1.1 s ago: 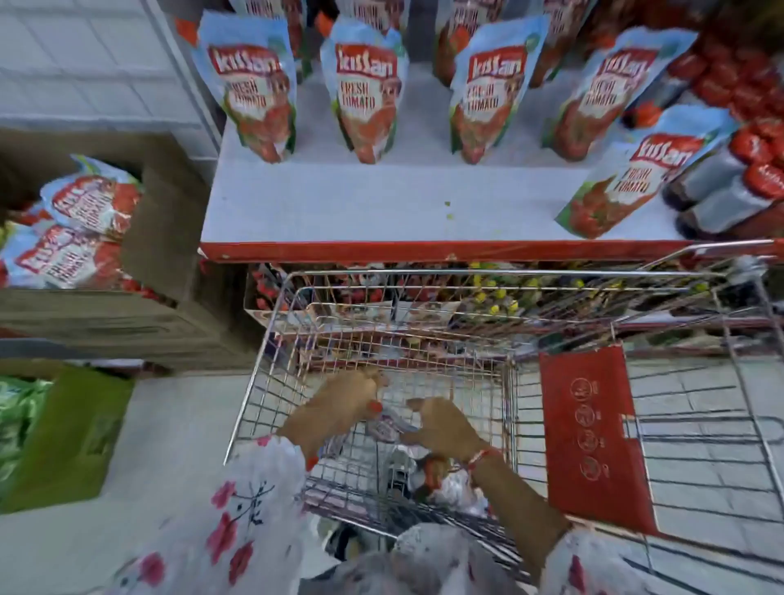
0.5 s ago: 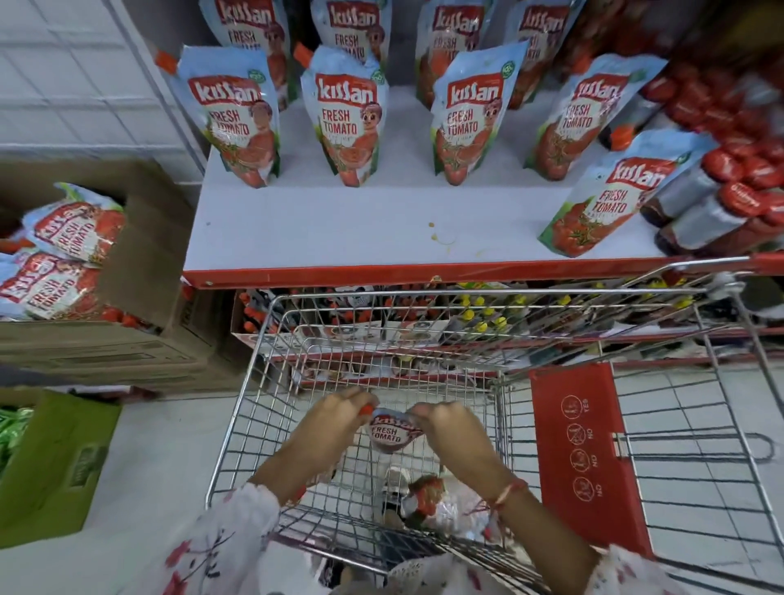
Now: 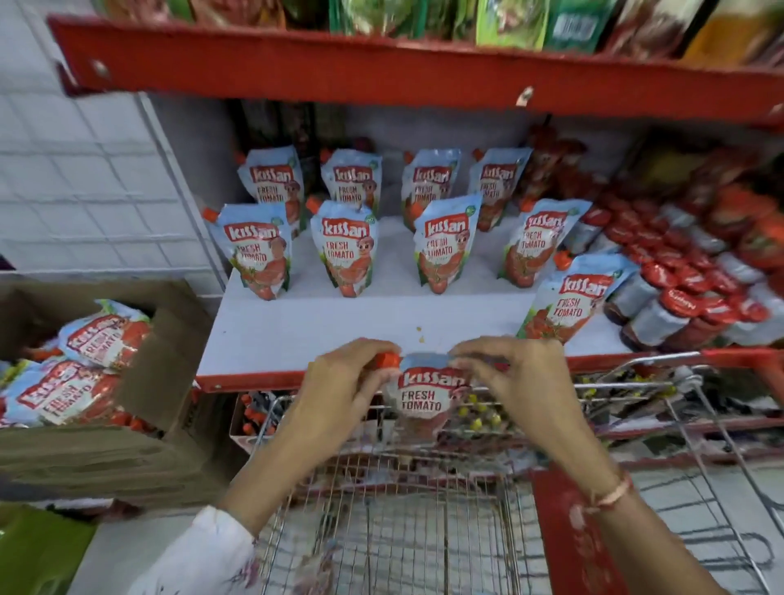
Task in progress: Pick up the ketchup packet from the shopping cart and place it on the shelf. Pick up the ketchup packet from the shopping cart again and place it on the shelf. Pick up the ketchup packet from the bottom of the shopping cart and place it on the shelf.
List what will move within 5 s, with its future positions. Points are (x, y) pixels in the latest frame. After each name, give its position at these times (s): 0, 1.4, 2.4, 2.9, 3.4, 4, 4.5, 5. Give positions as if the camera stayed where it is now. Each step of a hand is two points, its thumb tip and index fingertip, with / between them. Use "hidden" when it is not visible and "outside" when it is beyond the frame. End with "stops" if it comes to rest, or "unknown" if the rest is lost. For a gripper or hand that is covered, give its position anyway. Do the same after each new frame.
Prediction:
Kissan tomato ketchup pouch: (425, 397) (464, 306) stops
Kissan tomato ketchup pouch: (312, 573) (312, 573) (348, 514) (355, 317) (347, 317) (354, 336) stops
left hand: (396, 369)/(397, 345) (338, 453)/(336, 437) (318, 503)/(320, 481) (325, 275)/(320, 259) (319, 287)/(317, 272) (366, 463)/(369, 457) outside outside
right hand: (456, 362)/(453, 353) (377, 460)/(366, 441) (378, 480)/(361, 462) (393, 267)/(387, 259) (378, 279)/(373, 269) (420, 512)/(420, 508) unknown

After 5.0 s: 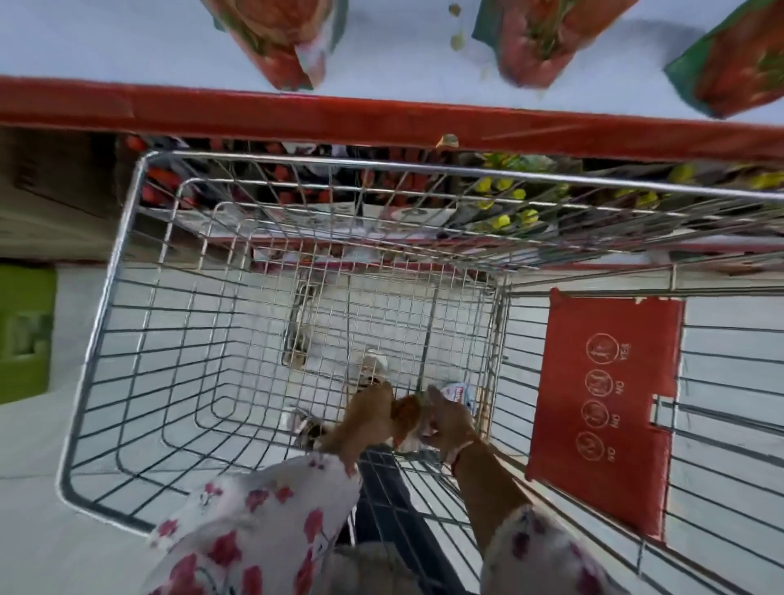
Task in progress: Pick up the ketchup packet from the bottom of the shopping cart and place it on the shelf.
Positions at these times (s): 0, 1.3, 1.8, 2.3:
left hand: (412, 423)/(399, 411) outside unknown
right hand: (429, 390)/(418, 408) (23, 342)/outside unknown

